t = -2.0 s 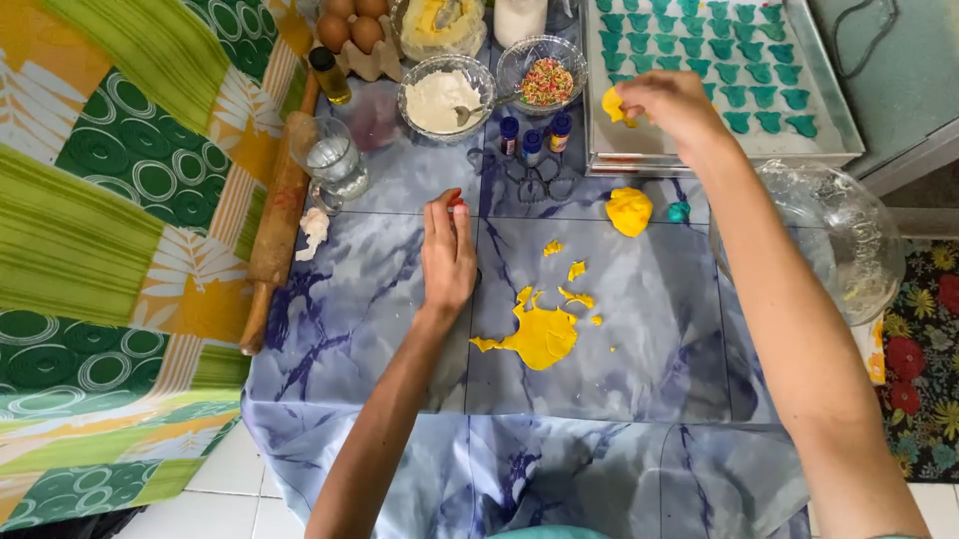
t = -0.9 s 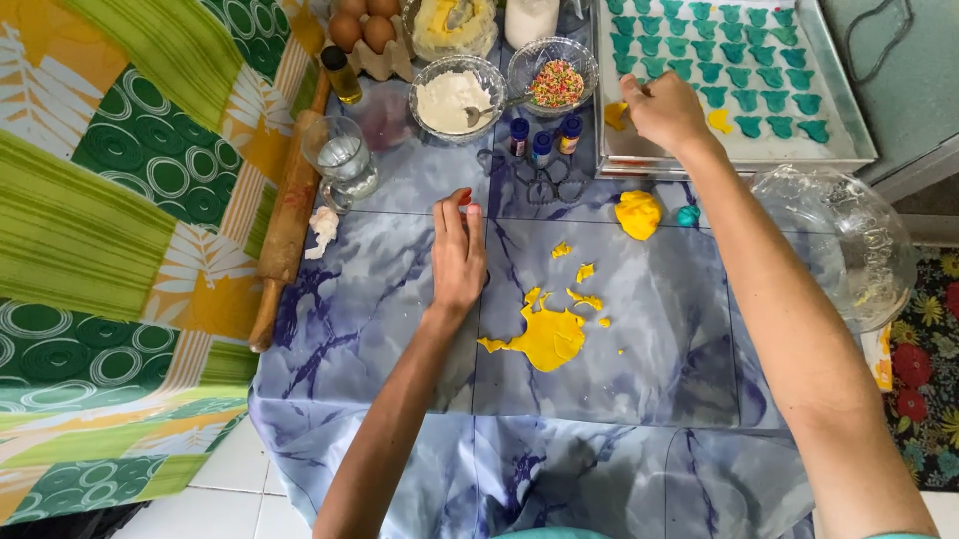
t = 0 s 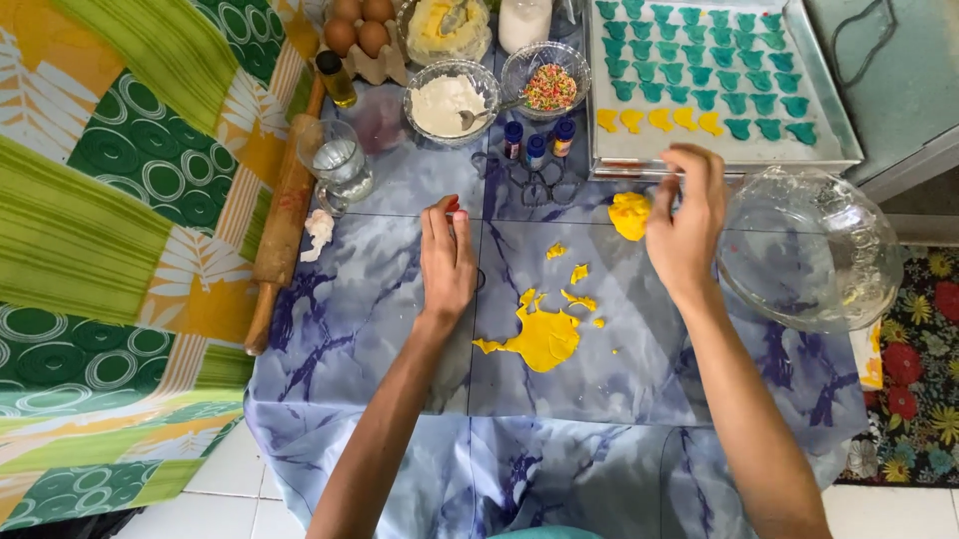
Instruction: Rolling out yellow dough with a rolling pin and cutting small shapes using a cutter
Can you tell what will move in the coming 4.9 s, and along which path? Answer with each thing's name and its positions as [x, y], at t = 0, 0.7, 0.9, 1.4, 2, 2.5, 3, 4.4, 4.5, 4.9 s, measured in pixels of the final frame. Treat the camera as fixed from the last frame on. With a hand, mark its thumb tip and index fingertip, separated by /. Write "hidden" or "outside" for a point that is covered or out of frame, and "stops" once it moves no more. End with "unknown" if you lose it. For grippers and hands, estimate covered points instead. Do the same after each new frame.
small metal crescent cutter: [478, 279] [478, 279] [478, 279] [477, 272] [529, 332] stops
left hand: [456, 215]/[458, 199] [473, 254]/[469, 251] [493, 287]/[473, 262] [489, 279]/[473, 267] [549, 347]/[525, 332] [549, 368]/[530, 310] [541, 351]/[541, 317] [534, 359]/[522, 266] [531, 375]/[534, 297] [535, 358]/[539, 316]
right hand: [671, 179]/[661, 155] [624, 237]/[619, 227] [609, 245]/[602, 239] [606, 247]/[597, 245] [608, 245]/[601, 244] [608, 244]/[603, 245] [607, 245]/[601, 246] [539, 336]/[542, 253] stops

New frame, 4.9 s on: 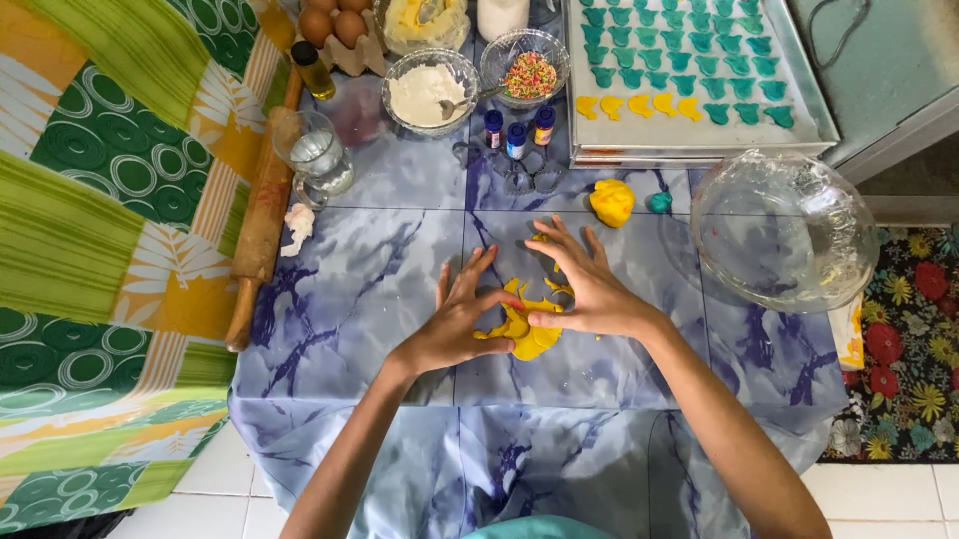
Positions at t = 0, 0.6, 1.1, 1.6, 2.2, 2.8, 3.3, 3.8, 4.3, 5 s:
left hand: [519, 348]/[523, 306] [518, 347]/[525, 305] [510, 340]/[509, 264] [518, 338]/[513, 269] [517, 338]/[513, 271] [520, 336]/[513, 272] [515, 330]/[512, 272] [516, 329]/[511, 271] [519, 331]/[510, 269] [516, 329]/[502, 255]

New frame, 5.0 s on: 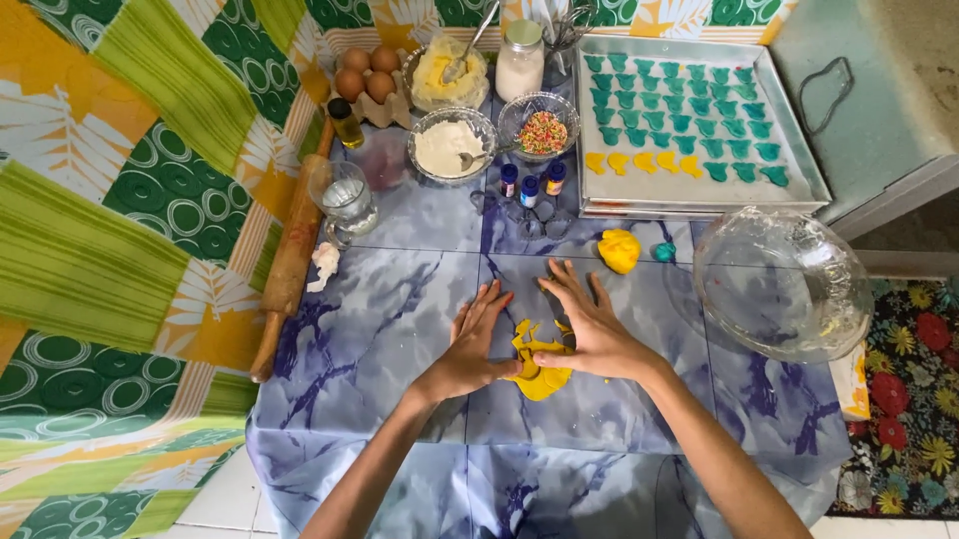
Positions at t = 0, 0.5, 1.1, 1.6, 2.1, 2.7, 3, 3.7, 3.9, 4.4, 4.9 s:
left hand: [528, 368]/[515, 296] [530, 382]/[519, 302] [534, 379]/[518, 300] [528, 352]/[513, 294] [511, 343]/[529, 328] [515, 350]/[527, 340] [517, 350]/[522, 341] [507, 352]/[508, 348] [511, 357]/[512, 353] [504, 353]/[512, 347] [519, 359]/[515, 359]
right hand: [530, 361]/[536, 280] [527, 382]/[530, 283] [528, 371]/[531, 282] [521, 346]/[533, 273] [523, 344]/[535, 275] [527, 354]/[535, 277] stops

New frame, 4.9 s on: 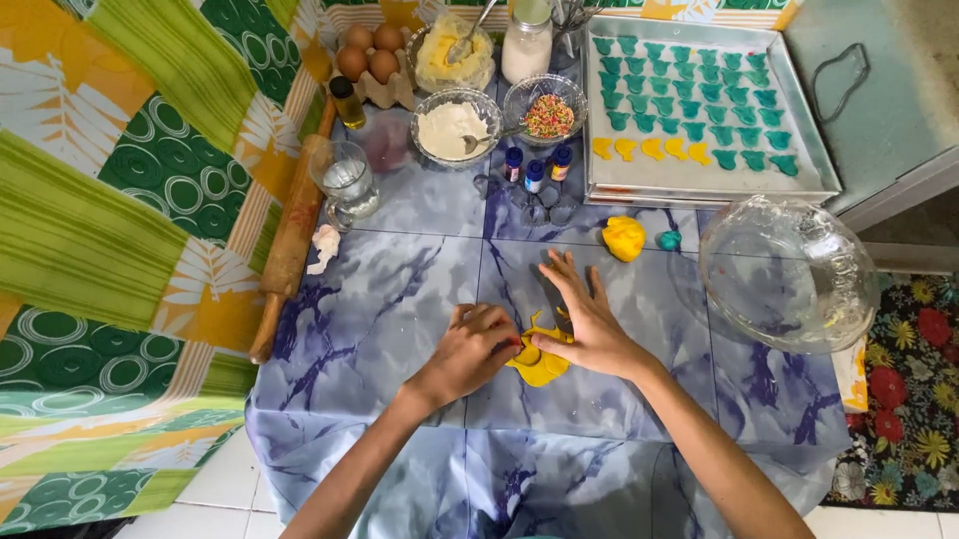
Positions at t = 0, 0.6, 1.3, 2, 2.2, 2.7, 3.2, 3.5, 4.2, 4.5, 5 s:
small curled yellow dough scrap: hidden [490, 353] [466, 328] [466, 328] [478, 323] [510, 310] [528, 297] stops
left hand: [520, 346]/[515, 346] [510, 357]/[512, 338] [516, 378]/[523, 369] [534, 385]/[549, 371] [502, 353]/[513, 346] [500, 310]/[510, 302] [543, 362]/[543, 352] [545, 383]/[541, 354] [539, 388]/[534, 335] [534, 378]/[532, 334] [530, 374]/[534, 333]
right hand: [526, 341]/[537, 266] [529, 340]/[538, 267] [528, 340]/[537, 267] [532, 340]/[535, 269] [528, 342]/[536, 269] [537, 325]/[537, 270] [540, 333]/[523, 328] [537, 333]/[529, 327] [543, 339]/[541, 336] [544, 346]/[549, 346] [533, 378]/[538, 351]

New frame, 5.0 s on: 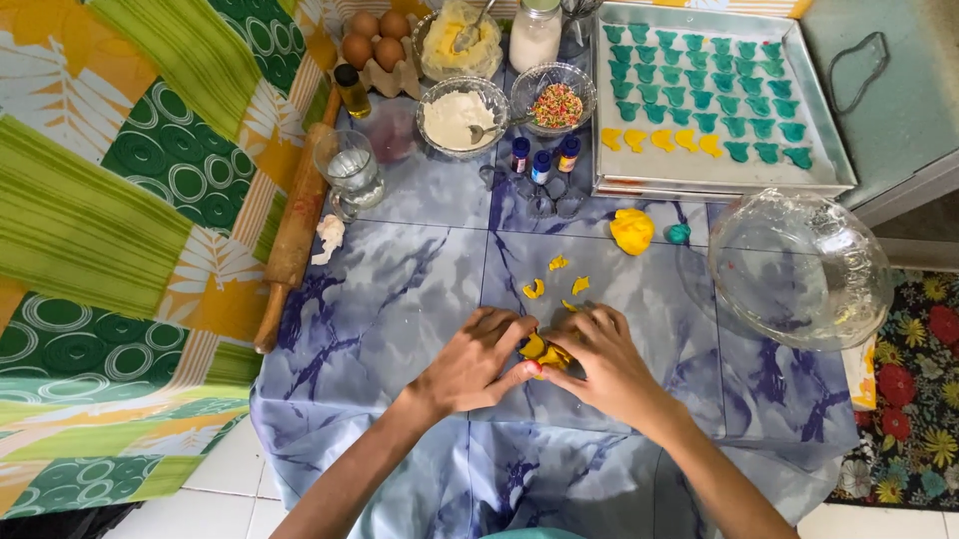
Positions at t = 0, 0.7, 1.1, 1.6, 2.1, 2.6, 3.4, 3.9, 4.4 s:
small metal crescent cutter: [532, 346] [530, 347] [531, 347] [532, 347] [533, 345] [532, 344] [527, 324] [535, 328] [470, 288]
rolled yellow dough sheet: [554, 356] [553, 363] [546, 370] [540, 385] [605, 285] [600, 269] stops
yellow crescent dough cutout: [532, 346] [532, 346] [532, 346] [532, 346] [532, 346] [532, 345] [529, 324] [527, 339] [534, 347]
left hand: [535, 366]/[540, 325] [534, 369]/[536, 328] [530, 367]/[535, 327] [526, 363]/[534, 328] [529, 347]/[541, 324] [547, 360]/[533, 325] [543, 344]/[533, 317] [550, 348]/[543, 314] [514, 337]/[520, 318]
right hand: [538, 370]/[543, 343] [538, 375]/[554, 356] [538, 375]/[549, 370] [530, 385]/[532, 376] [589, 314]/[606, 284] [607, 302]/[612, 284] [604, 301]/[608, 285] [550, 349]/[549, 318] [578, 324]/[572, 314]

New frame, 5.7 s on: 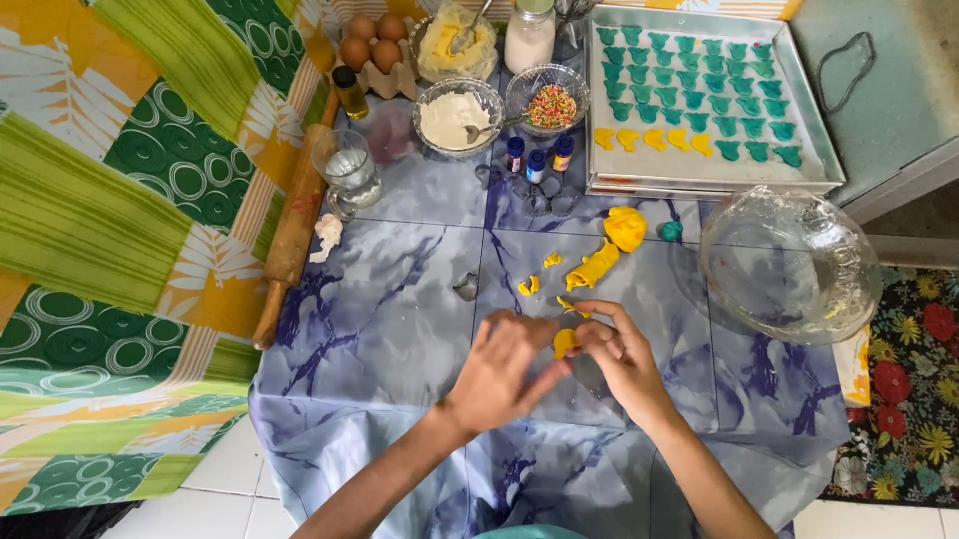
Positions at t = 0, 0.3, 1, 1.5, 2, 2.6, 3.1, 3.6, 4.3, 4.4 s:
yellow crescent dough cutout: [563, 343] [567, 343] [564, 322] [565, 324] [572, 319] [648, 141] [608, 160] stops
left hand: [571, 356]/[546, 348] [562, 341]/[560, 335] [563, 329]/[562, 317] [564, 330]/[563, 320] [540, 304]/[565, 314] [466, 252]/[467, 232] [482, 259]/[477, 236] [484, 259]/[479, 237] [481, 258]/[482, 241] [489, 262]/[493, 252]
right hand: [583, 334]/[579, 306] [597, 321]/[577, 303] [561, 347]/[567, 306] [563, 347]/[569, 310] [562, 338]/[567, 313] [709, 100]/[658, 151] [638, 106]/[611, 159] [619, 102]/[631, 134] [626, 117]/[624, 132] [632, 138]/[630, 136]

